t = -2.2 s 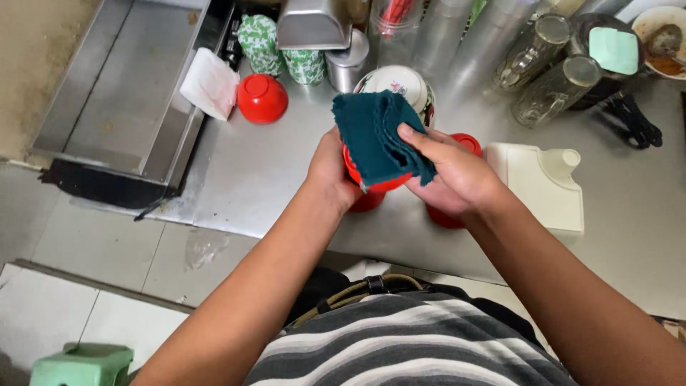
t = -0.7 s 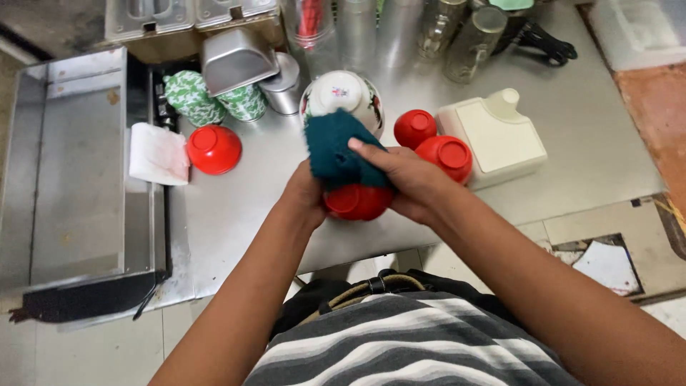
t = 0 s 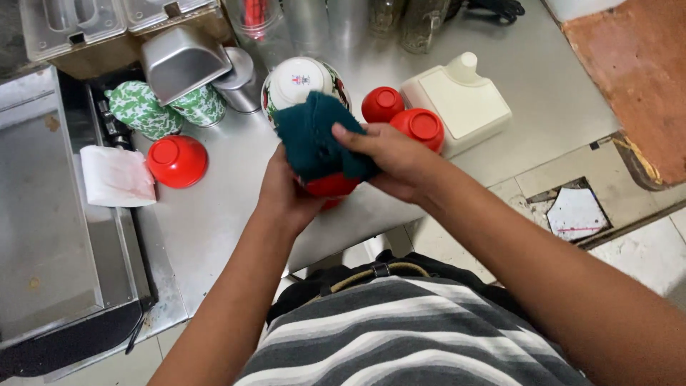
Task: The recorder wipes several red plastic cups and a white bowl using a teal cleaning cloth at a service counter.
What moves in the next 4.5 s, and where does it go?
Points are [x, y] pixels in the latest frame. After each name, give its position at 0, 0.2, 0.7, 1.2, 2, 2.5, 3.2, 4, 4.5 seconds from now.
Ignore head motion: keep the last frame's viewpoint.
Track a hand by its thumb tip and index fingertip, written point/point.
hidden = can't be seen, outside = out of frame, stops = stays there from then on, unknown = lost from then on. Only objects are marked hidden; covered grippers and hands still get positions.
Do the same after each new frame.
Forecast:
teal cleaning cloth: [319, 136] [317, 139] [294, 132] [287, 145] [313, 113] [321, 123] [325, 142] [387, 114] [369, 86]
red plastic bowl: [330, 178] [329, 187] [310, 177] [308, 183] [312, 161] [343, 173] [324, 180] [338, 149] [320, 146]
left hand: [294, 132]/[322, 124] [297, 130]/[322, 132] [286, 125]/[308, 123] [260, 123]/[288, 116] [295, 109]/[316, 107] [308, 127]/[327, 124] [300, 125]/[322, 120] [286, 125]/[307, 133] [283, 116]/[298, 117]
right hand: [340, 124]/[323, 136] [329, 134]/[316, 148] [321, 121]/[301, 130] [309, 136]/[293, 140] [337, 110]/[310, 118] [341, 115]/[322, 131] [348, 139]/[331, 120] [376, 107]/[358, 108] [354, 119]/[352, 112]

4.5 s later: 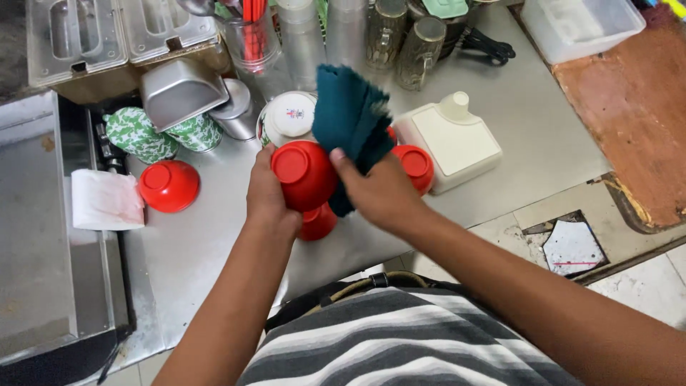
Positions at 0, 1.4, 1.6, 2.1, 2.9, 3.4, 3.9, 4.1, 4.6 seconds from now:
teal cleaning cloth: [352, 120] [344, 165] [354, 173] [373, 186] [383, 123] [305, 138] [246, 141] [242, 137] [169, 106]
red plastic bowl: [303, 175] [310, 185] [319, 194] [343, 204] [308, 207] [305, 215] stops
red plastic bowl: [167, 184] [167, 184] [167, 184] [167, 184] [167, 184] [167, 184] [171, 163] [168, 164] [160, 172]
left hand: [269, 145]/[286, 145] [253, 172]/[280, 172] [257, 186]/[288, 188] [289, 190]/[329, 181] [304, 195]/[278, 221] [245, 194]/[211, 205] [209, 175]/[147, 159] [207, 177]/[152, 163] [155, 142]/[152, 164]
right hand: [335, 151]/[336, 143] [321, 143]/[301, 154] [324, 154]/[313, 160] [346, 192]/[329, 185] [373, 110]/[377, 115] [313, 116]/[287, 121] [238, 154]/[245, 149] [231, 143]/[241, 132] [175, 141]/[180, 133]

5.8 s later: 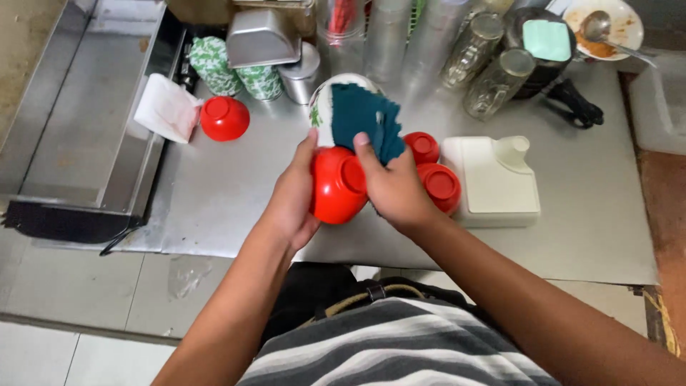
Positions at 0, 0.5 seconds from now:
teal cleaning cloth: [364, 120] [319, 141]
red plastic bowl: [338, 184] [316, 196]
left hand: [312, 136]/[340, 151] [282, 136]/[330, 149]
right hand: [358, 139]/[347, 142] [319, 163]/[312, 147]

